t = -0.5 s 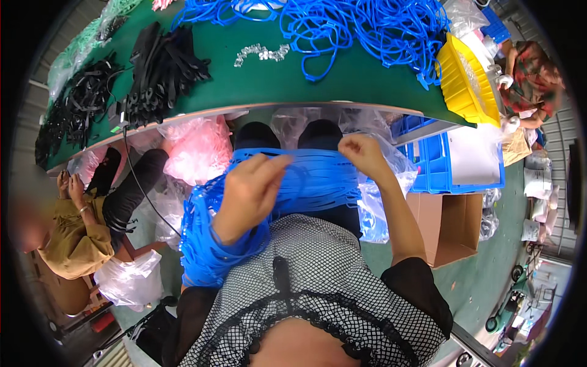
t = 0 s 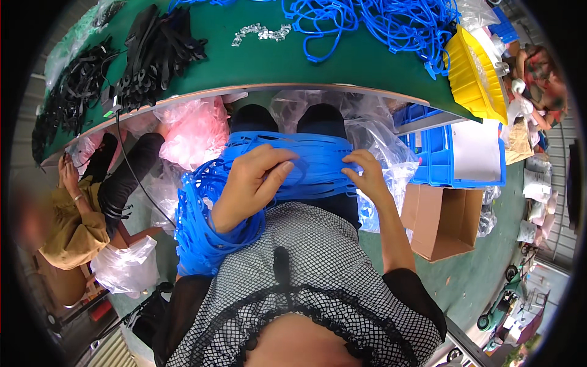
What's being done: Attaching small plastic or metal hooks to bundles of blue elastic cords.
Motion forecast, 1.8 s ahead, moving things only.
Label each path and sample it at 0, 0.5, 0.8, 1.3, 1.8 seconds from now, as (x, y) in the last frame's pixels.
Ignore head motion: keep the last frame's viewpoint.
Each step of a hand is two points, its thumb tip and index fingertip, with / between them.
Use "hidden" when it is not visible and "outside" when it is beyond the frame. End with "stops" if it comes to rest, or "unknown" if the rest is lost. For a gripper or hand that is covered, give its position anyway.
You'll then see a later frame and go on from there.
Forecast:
bundle of blue elastic cords: (240, 188) (235, 188) (224, 194) (218, 191) (209, 200)
single blue elastic cord: hidden hidden (336, 177) (349, 181) (338, 175)
left hand: (288, 166)/(292, 156) (302, 171)/(306, 163) (326, 200)/(327, 192) (307, 191)/(309, 183) (280, 170)/(289, 165)
right hand: (345, 171)/(347, 161) (347, 180)/(351, 174) (344, 184)/(344, 176) (382, 184)/(374, 178) (348, 181)/(344, 181)

